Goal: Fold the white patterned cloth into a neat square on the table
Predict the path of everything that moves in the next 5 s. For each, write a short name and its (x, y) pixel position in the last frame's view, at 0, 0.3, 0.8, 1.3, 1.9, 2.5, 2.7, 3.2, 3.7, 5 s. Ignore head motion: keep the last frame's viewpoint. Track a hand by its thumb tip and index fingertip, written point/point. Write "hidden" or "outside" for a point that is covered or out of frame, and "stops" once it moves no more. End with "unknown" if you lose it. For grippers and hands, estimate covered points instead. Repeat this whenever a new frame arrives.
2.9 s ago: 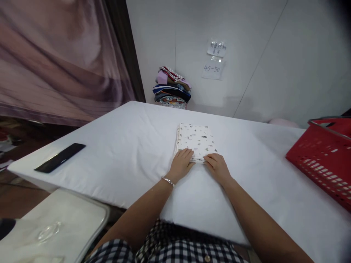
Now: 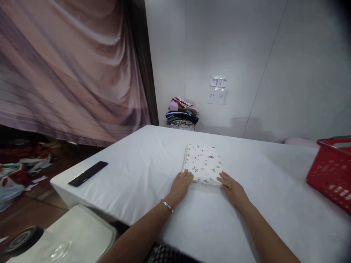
left hand: (187, 181)/(193, 176) (187, 182)/(192, 177) (186, 178)/(188, 177) (188, 172)/(184, 173) (186, 171)/(182, 177) (186, 170)/(183, 168) (188, 167)/(186, 162) (194, 166)/(192, 160) (196, 170)/(196, 165) (196, 170)/(196, 165)
right hand: (224, 184)/(217, 178) (224, 185)/(217, 178) (218, 184)/(214, 178) (217, 186)/(214, 179) (217, 186)/(213, 179) (217, 186)/(213, 180) (217, 185)/(213, 180) (217, 183)/(213, 180) (227, 177)/(224, 174) (225, 183)/(222, 177)

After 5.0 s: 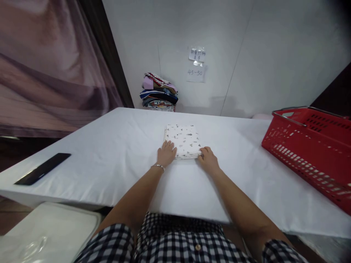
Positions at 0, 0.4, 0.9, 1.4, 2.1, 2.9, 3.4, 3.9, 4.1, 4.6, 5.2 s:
left hand: (175, 148)/(175, 144) (175, 148)/(175, 144) (175, 149)/(175, 144) (175, 149)/(174, 144) (176, 143)/(171, 138) stops
right hand: (201, 155)/(199, 151) (204, 154)/(202, 154) (204, 157)/(202, 153) (184, 156)/(189, 147) (185, 159)/(189, 148) (182, 138)/(187, 133) (164, 133)/(164, 130) (161, 133)/(164, 128) (161, 132)/(164, 128) unknown

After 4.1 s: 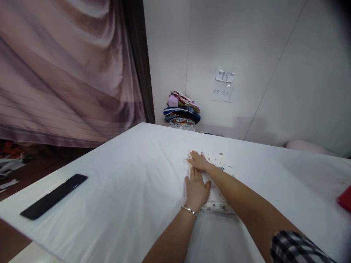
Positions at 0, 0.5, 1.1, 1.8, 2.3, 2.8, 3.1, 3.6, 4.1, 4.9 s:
white patterned cloth: (213, 179) (214, 179) (214, 178) (216, 178) (217, 179) (218, 190) (213, 214) (208, 206) (208, 201) (216, 192)
left hand: (209, 181)/(200, 169) (209, 181)/(200, 170) (209, 181)/(200, 169) (209, 181)/(200, 170) (206, 176)/(197, 167) (198, 190)/(192, 185) (188, 199)/(184, 192) (189, 187)/(184, 193) (194, 173)/(190, 169) (211, 181)/(206, 169)

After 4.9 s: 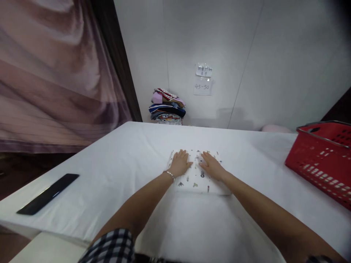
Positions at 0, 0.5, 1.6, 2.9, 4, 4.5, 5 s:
left hand: (191, 162)/(188, 154) (189, 157)/(182, 151) (171, 178)/(167, 177) (171, 172)/(167, 176) (172, 163)/(169, 166) (174, 160)/(168, 165) (174, 158)/(168, 161)
right hand: (201, 164)/(201, 155) (201, 162)/(204, 154) (208, 175)/(208, 166) (224, 182)/(225, 174) stops

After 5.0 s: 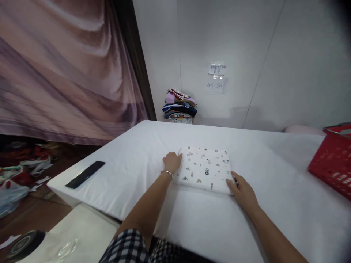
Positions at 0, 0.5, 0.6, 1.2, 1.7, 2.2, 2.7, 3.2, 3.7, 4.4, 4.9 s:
white patterned cloth: (204, 167) (204, 167) (204, 167) (203, 166) (203, 168) (204, 167) (204, 166) (203, 166) (203, 167) (196, 166) (195, 167)
left hand: (181, 154)/(176, 156) (188, 154)/(183, 149) (192, 157)/(187, 150) (192, 166)/(189, 157) (192, 168)/(188, 159) (197, 160)/(191, 153) (194, 156)/(190, 150) (190, 171)/(188, 163) (180, 170)/(174, 167) (172, 157)/(167, 153) unknown
right hand: (229, 180)/(230, 172) (229, 179)/(230, 172) (229, 178)/(230, 172) (229, 179)/(230, 172) (208, 162)/(211, 151) (210, 160)/(215, 153) (210, 159)/(214, 152) (210, 180)/(212, 170) (228, 181)/(230, 171) (216, 193)/(214, 180) (232, 180)/(229, 174)

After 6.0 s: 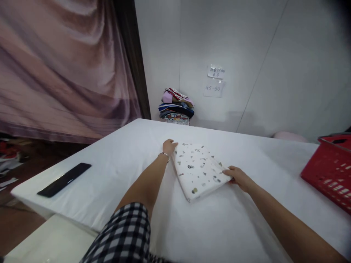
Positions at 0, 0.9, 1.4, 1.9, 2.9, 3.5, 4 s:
left hand: (177, 143)/(174, 141) (196, 191)/(193, 185) (182, 193)/(186, 189) (196, 184)/(196, 175) (202, 177)/(195, 166) (202, 178)/(196, 167) (193, 165)/(187, 156)
right hand: (222, 171)/(224, 172) (225, 173)/(227, 170) (222, 178)/(224, 172) (223, 177)/(225, 169) (225, 179)/(228, 176) (202, 168)/(207, 159) (201, 167)/(206, 159)

